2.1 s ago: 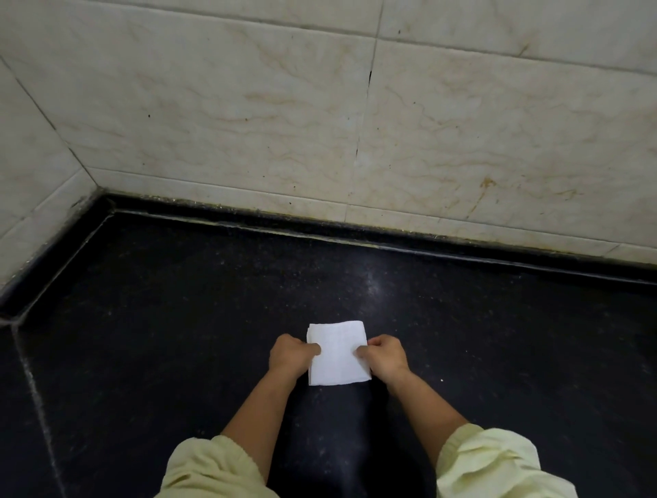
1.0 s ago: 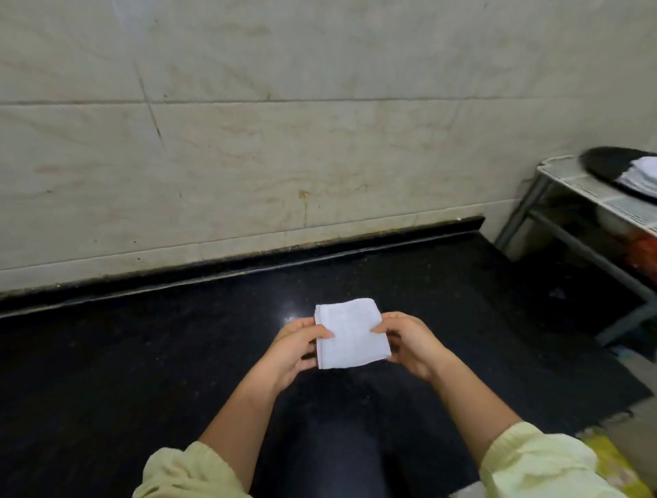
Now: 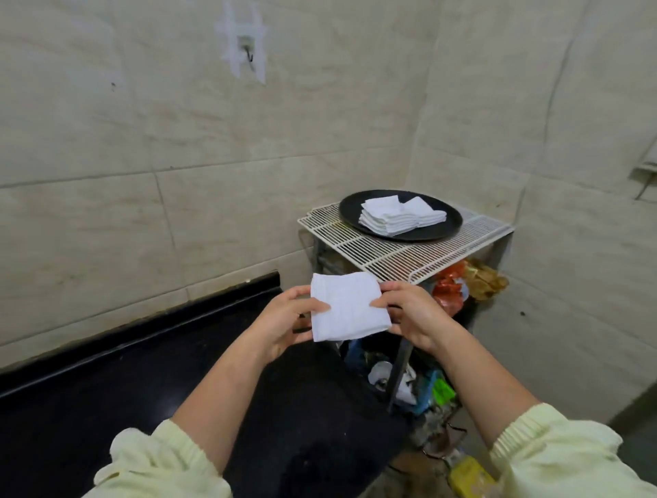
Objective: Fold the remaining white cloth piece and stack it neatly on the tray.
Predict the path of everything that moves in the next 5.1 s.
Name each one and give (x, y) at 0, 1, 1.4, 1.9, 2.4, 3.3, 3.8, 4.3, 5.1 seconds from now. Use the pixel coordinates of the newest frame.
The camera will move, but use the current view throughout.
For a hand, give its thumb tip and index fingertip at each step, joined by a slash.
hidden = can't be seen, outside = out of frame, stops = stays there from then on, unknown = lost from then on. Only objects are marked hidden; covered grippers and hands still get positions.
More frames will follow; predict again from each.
white square cloth: (349, 306) (430, 184) (427, 196) (424, 203) (427, 202) hidden hidden hidden hidden
left hand: (328, 308)/(326, 289) (419, 185)/(416, 179) (419, 197)/(414, 192) (413, 203)/(409, 198) (409, 195)/(406, 192) (179, 377)/(165, 366) outside unknown
right hand: (370, 305)/(366, 288) (442, 183)/(439, 177) (436, 194)/(435, 189) (434, 204)/(435, 200) (428, 193)/(430, 188) (226, 339)/(219, 324) outside unknown

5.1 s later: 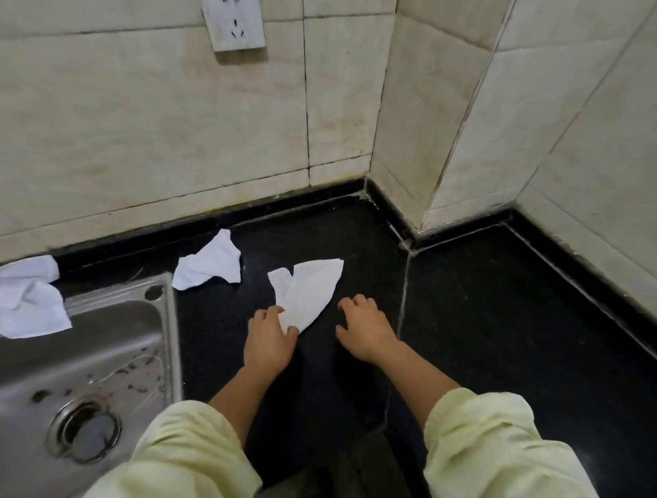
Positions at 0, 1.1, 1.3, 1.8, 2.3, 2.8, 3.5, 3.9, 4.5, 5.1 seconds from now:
white square cloth: (306, 292) (318, 290) (352, 308) (485, 376) (576, 372) (604, 420) (539, 444) (534, 436) (542, 436) (536, 435)
left hand: (291, 324)/(279, 307) (328, 306)/(320, 311) (352, 309)/(345, 308) (469, 319)/(469, 311) (555, 330)/(565, 330) (555, 395)/(547, 391) (495, 387)/(485, 395) (493, 373)/(483, 382) (503, 377)/(493, 367) (485, 410)/(484, 397)
right hand: (338, 323)/(341, 300) (354, 302)/(352, 299) (383, 302)/(386, 304) (512, 359)/(537, 353) (650, 396)/outside outside (630, 497)/outside (633, 472)/(628, 472) (643, 483)/(646, 485) outside

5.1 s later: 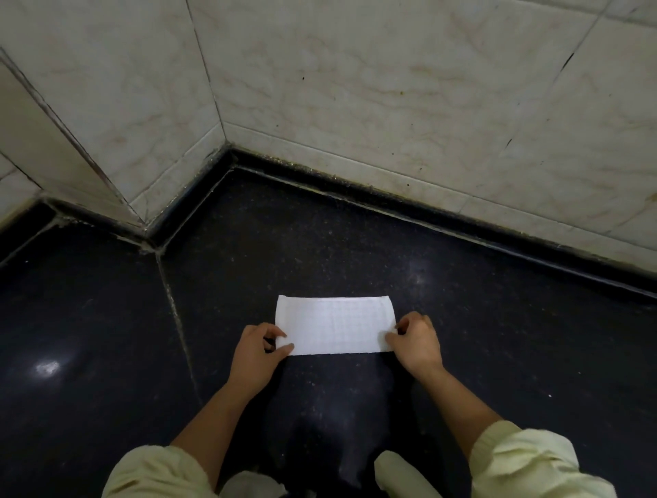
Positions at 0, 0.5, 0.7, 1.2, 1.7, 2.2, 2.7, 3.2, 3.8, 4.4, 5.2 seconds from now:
white square cloth: (336, 325) (334, 326) (334, 326) (306, 324) (296, 316) (291, 325) (301, 327) (315, 343) (371, 383) outside outside
left hand: (290, 345)/(285, 334) (291, 348)/(283, 330) (288, 341)/(282, 329) (283, 343)/(282, 328) (277, 342)/(279, 329) (279, 323)/(279, 328) (284, 342)/(277, 327) (298, 351)/(302, 341) (346, 379)/(360, 364) (519, 464)/(550, 440) outside
right hand: (390, 334)/(397, 328) (384, 325)/(392, 332) (386, 318)/(393, 327) (326, 311)/(331, 304) (289, 324)/(291, 318) (303, 314)/(299, 321) (324, 326)/(331, 324) (335, 340)/(328, 330) (392, 427)/(376, 377) (581, 491)/(575, 473) outside

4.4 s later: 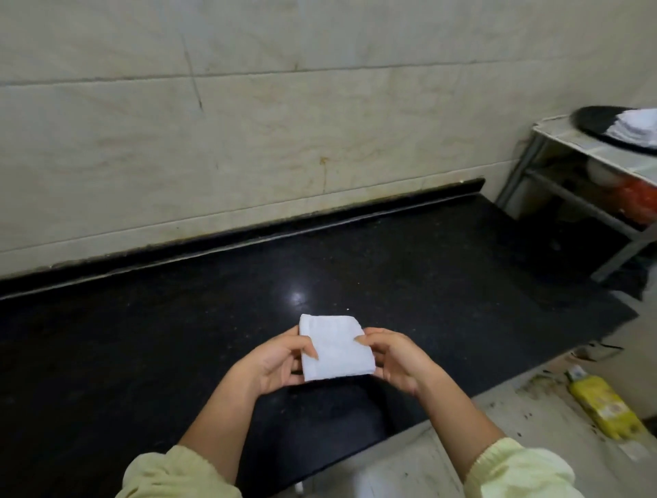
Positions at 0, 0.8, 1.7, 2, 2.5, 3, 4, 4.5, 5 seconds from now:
white square cloth: (336, 347) outside outside outside outside outside outside outside hidden
left hand: (314, 359)/(330, 330) (625, 257)/(618, 247) outside outside outside outside outside (604, 140)/(586, 134) (509, 263)/(480, 255)
right hand: (356, 346)/(352, 339) outside/(653, 253) outside outside outside outside outside (616, 139)/(604, 132) (507, 252)/(487, 240)

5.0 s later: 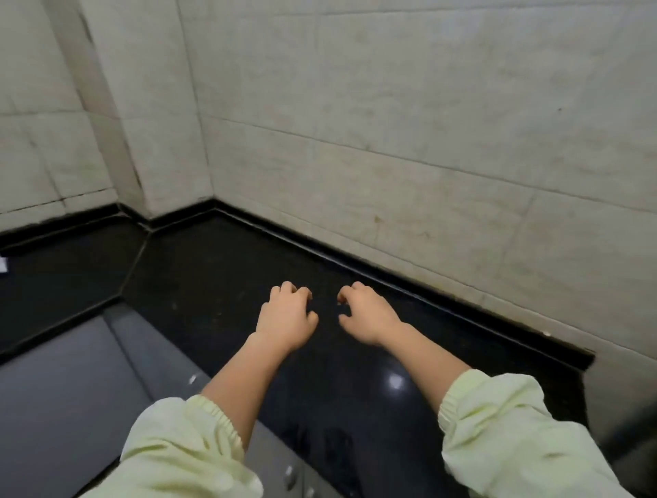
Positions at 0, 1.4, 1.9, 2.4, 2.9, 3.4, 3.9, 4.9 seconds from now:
white square cloth: (3, 265) (3, 265) (3, 265) outside outside (5, 238) (67, 231) (114, 271)
left hand: (313, 307)/(309, 291) outside outside outside outside outside outside/(2, 197) (65, 263)/(67, 266)
right hand: (339, 313)/(340, 298) (36, 252)/(37, 242) outside outside outside (5, 220)/(12, 219) (67, 196)/(73, 197) (129, 252)/(136, 257)

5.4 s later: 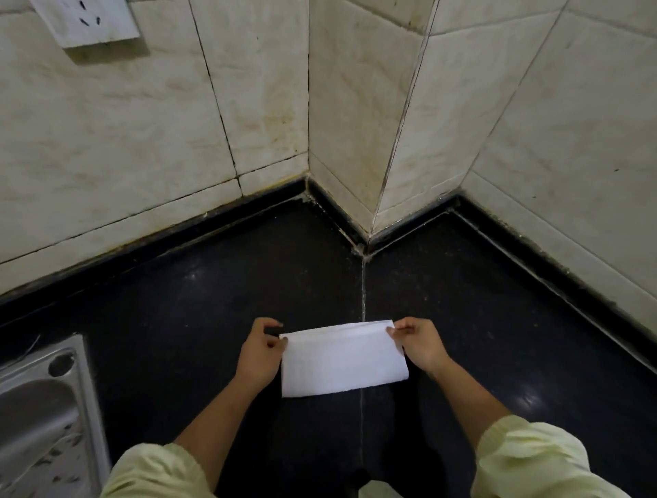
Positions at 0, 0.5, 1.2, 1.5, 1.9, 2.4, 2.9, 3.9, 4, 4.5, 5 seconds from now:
white square cloth: (342, 358) (343, 355) (340, 355) (341, 355) (342, 355) (333, 354) (309, 358) (313, 359) (315, 358) (319, 367) (415, 374)
left hand: (283, 337)/(279, 325) (283, 329)/(279, 317) (294, 373)/(285, 355) (294, 379)/(289, 356) (296, 382)/(289, 357) (291, 372)/(285, 349) (291, 376)/(285, 351) (276, 357)/(279, 367) (286, 358)/(286, 367) (298, 371)/(301, 362) (396, 384)/(401, 354)
right hand: (388, 330)/(389, 335) (389, 323)/(396, 330) (401, 361)/(401, 363) (405, 360)/(406, 348) (384, 343)/(394, 350) (371, 329)/(371, 332) (304, 352)/(303, 355) (347, 344)/(344, 345) (339, 353)/(341, 352) (342, 368)/(336, 364) (445, 386)/(435, 371)

